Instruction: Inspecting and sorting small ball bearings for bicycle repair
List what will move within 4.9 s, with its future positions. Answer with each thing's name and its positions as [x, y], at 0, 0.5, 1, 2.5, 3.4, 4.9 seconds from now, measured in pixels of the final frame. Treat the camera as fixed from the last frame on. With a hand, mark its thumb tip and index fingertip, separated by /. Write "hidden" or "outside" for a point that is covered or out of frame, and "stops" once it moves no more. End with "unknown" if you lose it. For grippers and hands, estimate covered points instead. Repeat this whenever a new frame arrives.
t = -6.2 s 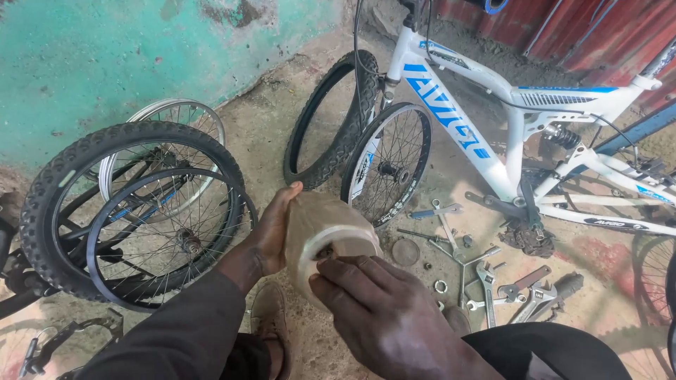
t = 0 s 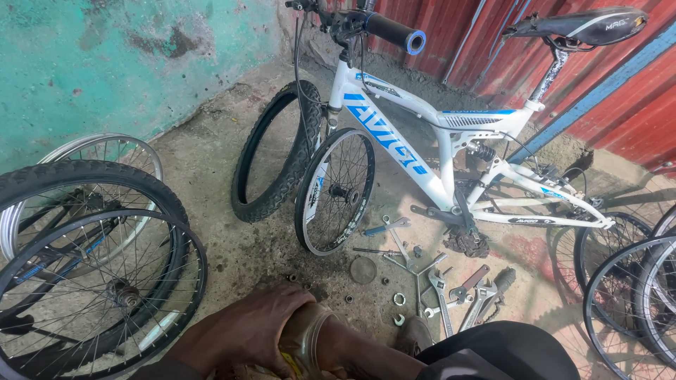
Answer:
small translucent plastic jar: [303, 340] [305, 344] [298, 351] [249, 304] [242, 316] [242, 316]
handful of steel ball bearings: hidden hidden hidden [350, 264] hidden [269, 261]
left hand: [284, 379]/[311, 309] outside/[310, 311] [283, 379]/[305, 312] [246, 305]/[250, 320] [290, 218]/[314, 204] [235, 232]/[266, 185]

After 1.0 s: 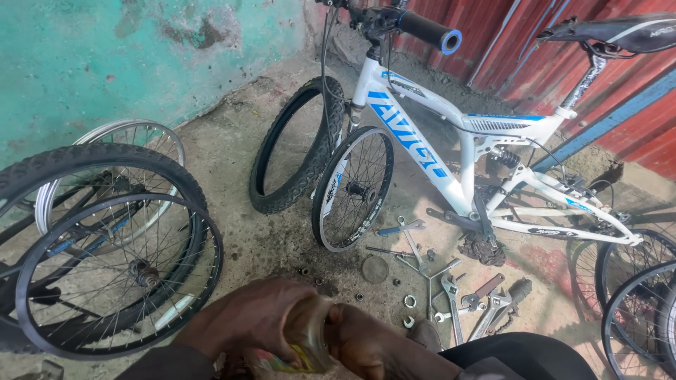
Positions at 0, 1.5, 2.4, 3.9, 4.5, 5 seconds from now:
small translucent plastic jar: [301, 336] [255, 289] [248, 298] stops
handful of steel ball bearings: hidden [356, 255] hidden [280, 243] [326, 262] [316, 260]
left hand: [285, 361]/[310, 299] [252, 290]/[255, 305] [301, 206]/[326, 193] [249, 213]/[281, 170] [304, 232]/[341, 197] [291, 234]/[331, 192]

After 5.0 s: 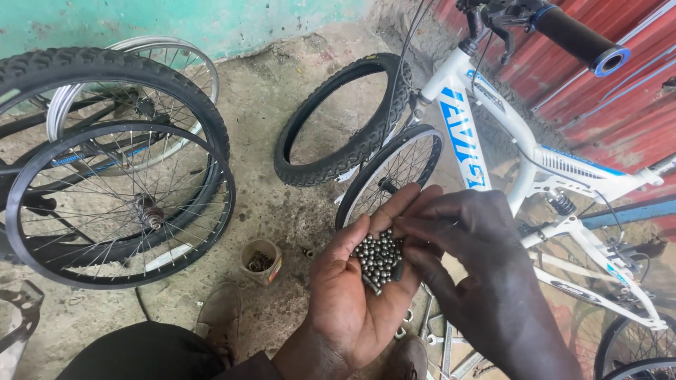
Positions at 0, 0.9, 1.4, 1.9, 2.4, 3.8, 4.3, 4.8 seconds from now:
handful of steel ball bearings: [378, 259] [386, 264] [386, 270] [387, 271] [381, 267] [390, 283] [394, 279] [387, 270]
left hand: [362, 221]/[416, 189] [373, 226]/[419, 196] [374, 228]/[425, 203] [376, 230]/[425, 204] [367, 226]/[422, 191] [366, 219]/[438, 209] [369, 219]/[434, 204] [360, 211]/[425, 193]
right hand: [411, 262]/[403, 230] [410, 258]/[401, 240] [417, 273]/[411, 252] [410, 276]/[400, 253] [453, 251]/[448, 236] [397, 279]/[387, 248] [414, 272]/[398, 257] [450, 232]/[435, 247]

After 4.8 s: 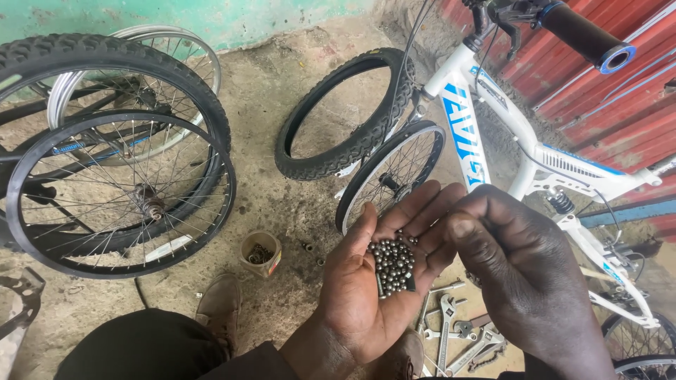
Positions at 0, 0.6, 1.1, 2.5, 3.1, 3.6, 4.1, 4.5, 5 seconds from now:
handful of steel ball bearings: [393, 264] [383, 256] [381, 252] [384, 259] [385, 258] [384, 258] [387, 257] [387, 253] [391, 255]
left hand: [366, 204]/[433, 186] [353, 201]/[421, 172] [360, 205]/[422, 170] [360, 208]/[424, 174] [359, 206]/[426, 172] [355, 205]/[426, 171] [367, 209]/[432, 176] [365, 208]/[430, 171] [367, 210]/[435, 170]
right hand: [459, 227]/[443, 241] [433, 299]/[421, 305] [445, 266]/[422, 237] [424, 279]/[413, 249] [429, 279]/[428, 264] [422, 282]/[412, 262] [408, 282]/[404, 261] [422, 281]/[418, 269] [473, 231]/[447, 234]

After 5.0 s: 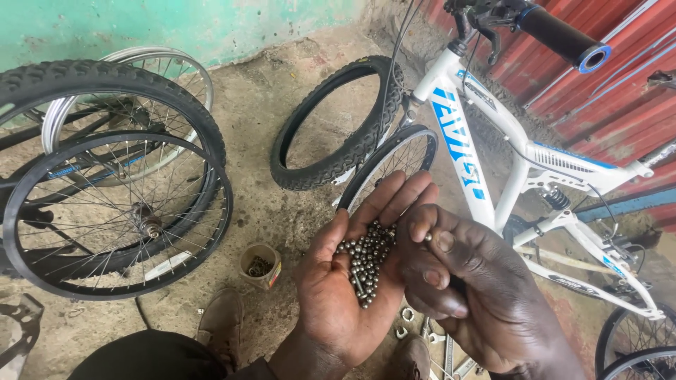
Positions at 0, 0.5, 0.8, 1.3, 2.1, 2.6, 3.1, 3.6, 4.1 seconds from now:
handful of steel ball bearings: [367, 261] [368, 260] [365, 261] [363, 262] [364, 266] [374, 280] [382, 270] [364, 264] [362, 261]
left hand: [340, 219]/[403, 176] [341, 216]/[405, 175] [339, 215]/[400, 175] [331, 214]/[397, 174] [331, 218]/[404, 180] [341, 218]/[416, 189] [347, 218]/[421, 197] [329, 213]/[394, 182] [331, 215]/[384, 180]
right hand: [440, 232]/[417, 237] [437, 240]/[418, 234] [436, 244]/[425, 232] [422, 256]/[417, 257] [423, 275]/[399, 248] [369, 276]/[368, 245] [377, 278]/[370, 256] [417, 261]/[404, 250] [415, 244]/[401, 233]

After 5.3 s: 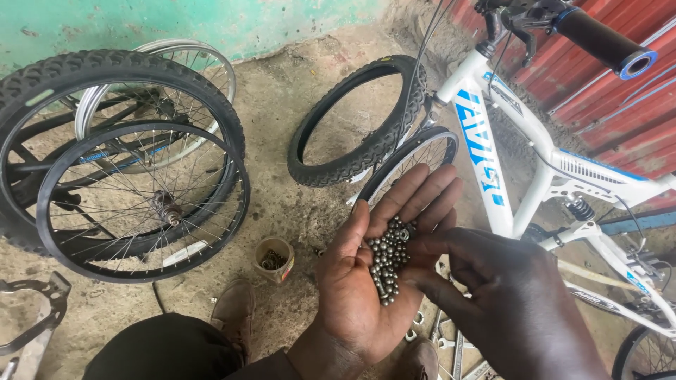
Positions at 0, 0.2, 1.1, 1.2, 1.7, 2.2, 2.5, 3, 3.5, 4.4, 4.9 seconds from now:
right hand: [419, 290]/[421, 267] [411, 296]/[410, 269] [447, 271]/[440, 251] [447, 272]/[441, 253] [466, 255]/[446, 251] [424, 284]/[414, 276] [419, 276]/[413, 256] [428, 294]/[428, 281] [417, 279]/[412, 253] [416, 278]/[406, 256] [419, 289]/[417, 267]

